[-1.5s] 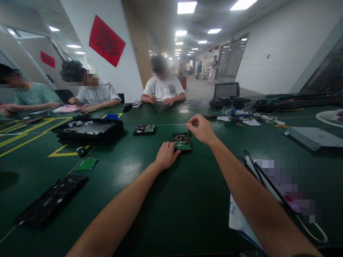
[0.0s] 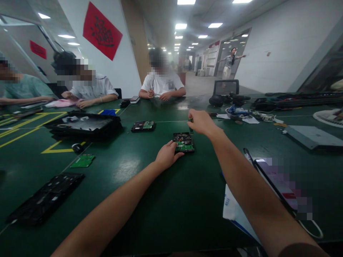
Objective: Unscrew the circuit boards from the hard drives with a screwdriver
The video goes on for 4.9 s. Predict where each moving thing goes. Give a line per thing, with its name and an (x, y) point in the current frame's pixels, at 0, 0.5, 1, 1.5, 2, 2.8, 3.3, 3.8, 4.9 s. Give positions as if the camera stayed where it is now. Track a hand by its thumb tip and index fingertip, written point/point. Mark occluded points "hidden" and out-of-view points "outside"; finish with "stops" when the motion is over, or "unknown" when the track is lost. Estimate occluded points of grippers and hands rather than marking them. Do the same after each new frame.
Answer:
black and yellow screwdriver: (191, 128) (194, 128) (196, 128) (197, 131) (203, 132) stops
right hand: (189, 122)/(189, 119) (191, 125)/(192, 120) (194, 130)/(195, 123) (195, 135)/(199, 124) (201, 136)/(205, 124) stops

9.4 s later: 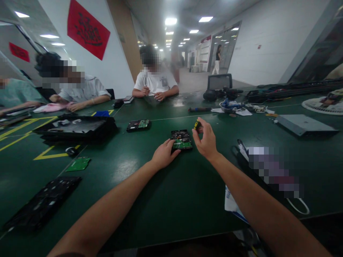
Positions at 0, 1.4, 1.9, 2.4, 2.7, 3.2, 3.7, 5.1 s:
black and yellow screwdriver: (197, 126) (195, 127) (196, 127) (193, 129) (192, 130) (185, 127) (188, 128) (191, 130)
right hand: (194, 131)/(198, 118) (193, 132)/(197, 120) (194, 130)/(197, 118) (194, 123)/(192, 122) (190, 124)/(192, 124) (184, 123)/(185, 124) (189, 129)/(188, 127) (184, 122)/(185, 128)

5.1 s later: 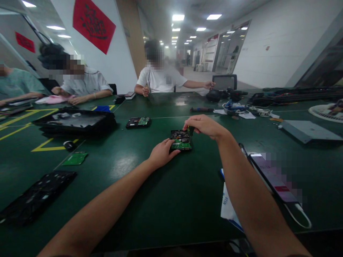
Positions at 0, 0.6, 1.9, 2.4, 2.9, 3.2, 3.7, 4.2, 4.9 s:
right hand: (184, 122)/(185, 129) (189, 120)/(186, 126) (188, 119)/(188, 124) (189, 116)/(185, 122) (187, 119)/(184, 123) (186, 120)/(188, 124) (187, 115)/(184, 122) (187, 118)/(185, 121) (189, 115)/(187, 125)

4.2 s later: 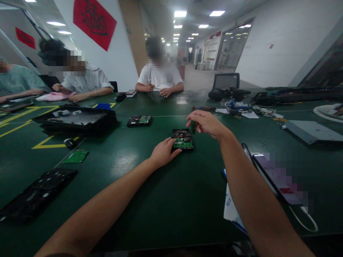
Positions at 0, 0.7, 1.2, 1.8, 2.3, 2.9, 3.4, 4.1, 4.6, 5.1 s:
right hand: (190, 116)/(188, 120) (192, 114)/(189, 125) (190, 121)/(189, 126) (190, 119)/(190, 123) (191, 115)/(189, 121) (193, 112)/(191, 119) (193, 116)/(193, 119) (192, 112)/(191, 122) (191, 117)/(191, 123) (193, 112)/(195, 119)

